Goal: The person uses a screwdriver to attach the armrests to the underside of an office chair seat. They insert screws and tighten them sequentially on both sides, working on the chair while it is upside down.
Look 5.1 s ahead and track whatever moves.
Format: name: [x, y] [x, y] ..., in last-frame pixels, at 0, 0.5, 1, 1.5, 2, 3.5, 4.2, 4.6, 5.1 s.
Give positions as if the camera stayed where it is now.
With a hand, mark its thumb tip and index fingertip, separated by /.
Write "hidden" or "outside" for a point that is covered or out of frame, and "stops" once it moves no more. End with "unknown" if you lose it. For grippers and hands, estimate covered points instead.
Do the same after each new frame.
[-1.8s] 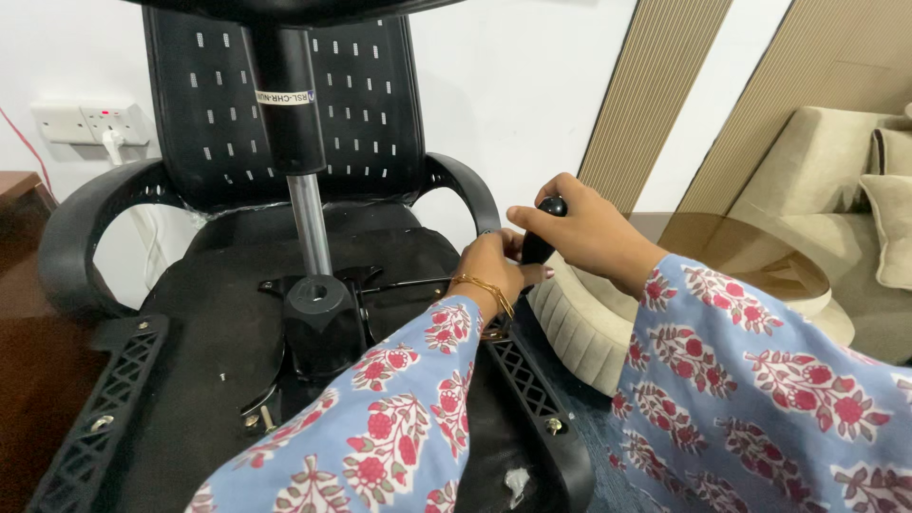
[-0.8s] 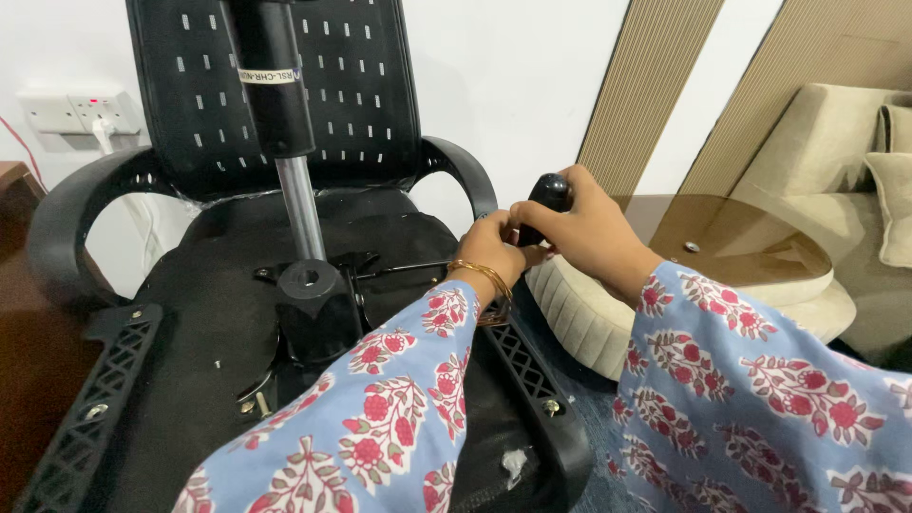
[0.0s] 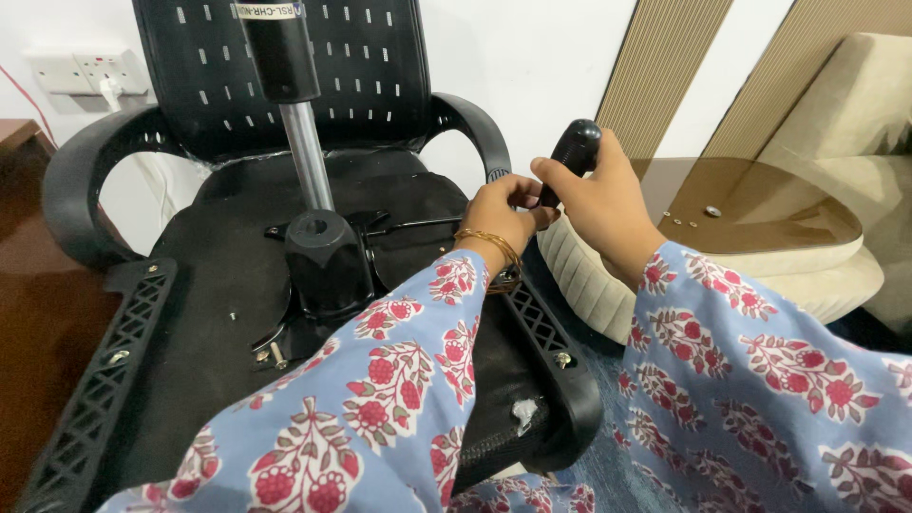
black-handled screwdriver: [551, 192] [553, 201] [551, 213] [544, 208] [550, 211] [579, 229] [595, 230] [608, 242] [585, 221]
left hand: [552, 218]/[537, 197] [563, 224]/[544, 205] [572, 227]/[557, 205] [562, 225]/[541, 202] [561, 234]/[548, 204] [512, 286]/[494, 258] [519, 299]/[501, 278] [520, 302]/[502, 279] [519, 307]/[498, 282]
right hand: [546, 170]/[569, 154] [544, 188]/[569, 170] [559, 195]/[569, 181] [548, 189]/[582, 161] [556, 194]/[580, 162] [588, 210]/[616, 188] [613, 196]/[648, 187] [628, 208]/[661, 210] [596, 185]/[628, 174]

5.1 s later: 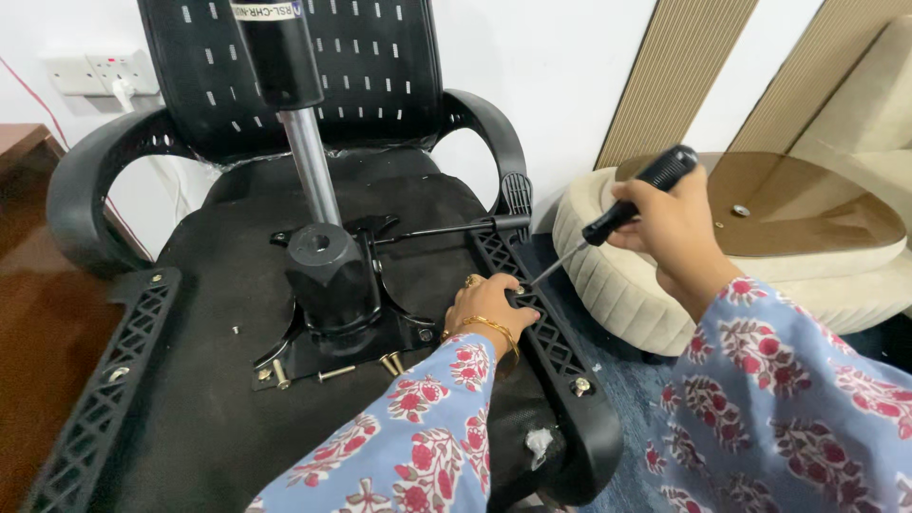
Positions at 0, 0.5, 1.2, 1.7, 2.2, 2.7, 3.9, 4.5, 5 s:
black-handled screwdriver: [607, 225] [626, 250] [625, 224] [544, 145] [514, 173] [510, 164] [510, 169] stops
left hand: [534, 316]/[512, 288] [533, 318]/[512, 289] [535, 315]/[505, 280] [528, 312]/[488, 266] [527, 312]/[487, 269] stops
right hand: [620, 187]/[656, 174] [654, 220]/[663, 229] [650, 192]/[684, 191] [548, 117]/[593, 95] [511, 151]/[544, 122] [508, 134]/[534, 106] [507, 143]/[540, 116] [507, 143]/[540, 119] [504, 145]/[536, 125]

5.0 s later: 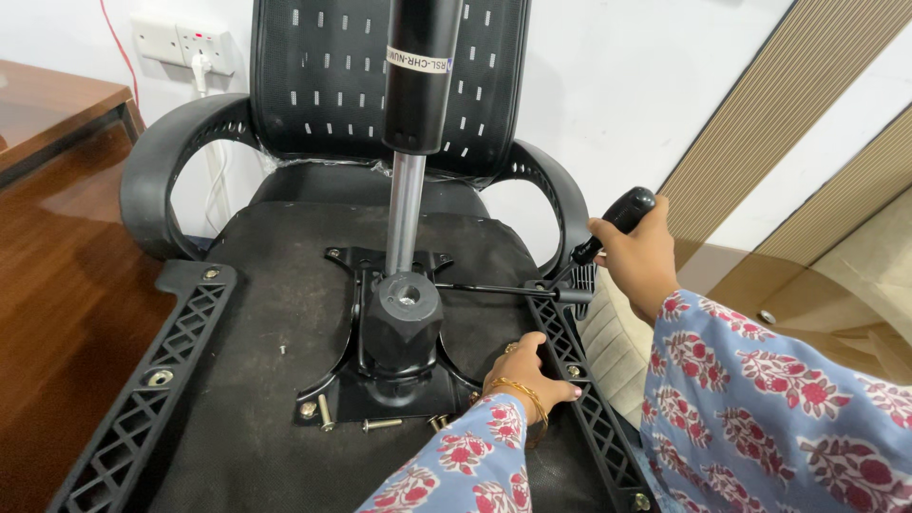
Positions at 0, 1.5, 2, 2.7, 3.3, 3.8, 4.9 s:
black-handled screwdriver: [590, 249] [601, 207] [595, 199] [597, 201] [599, 247] [615, 271] [762, 415]
left hand: [578, 396]/[538, 338] [618, 211]/[613, 176] [609, 197]/[610, 176] [616, 196]/[610, 170] [581, 263]/[549, 249] [551, 336]/[534, 316] [629, 486]/[608, 464]
right hand: [594, 222]/[629, 209] [582, 229]/[588, 203] [586, 223]/[609, 188] [594, 218]/[592, 193] [599, 249]/[616, 219] [638, 275]/[683, 249] [888, 371]/[886, 377]

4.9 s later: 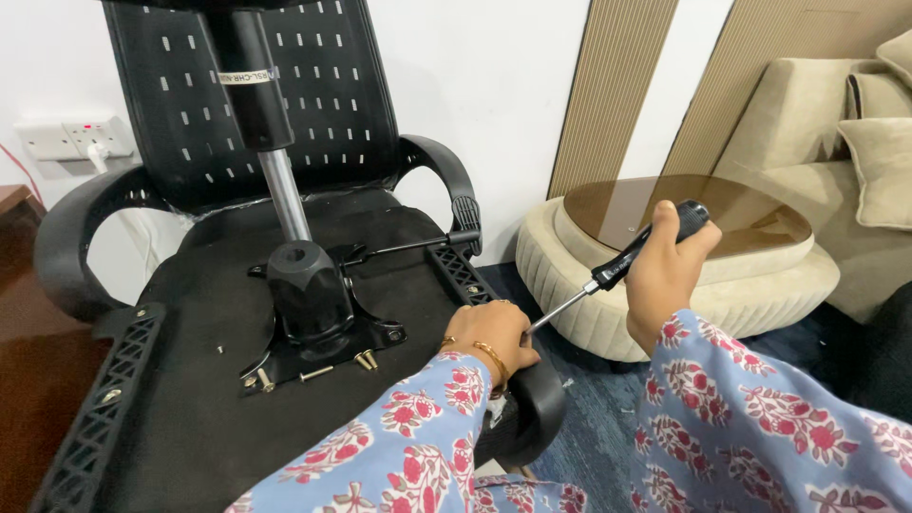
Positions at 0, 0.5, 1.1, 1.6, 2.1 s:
black-handled screwdriver: [613, 272] [600, 267] [477, 322] [446, 368] [447, 360]
metal bolt: hidden [487, 301] [330, 375] [351, 388] [342, 386]
left hand: [532, 359]/[517, 350] [500, 315]/[493, 306] [340, 386]/[344, 372] [340, 395]/[353, 387] [294, 378]/[295, 364]
right hand: [669, 204]/[681, 212] [670, 214]/[672, 239] [518, 266]/[516, 284] [457, 299]/[465, 314] [444, 304]/[468, 319]

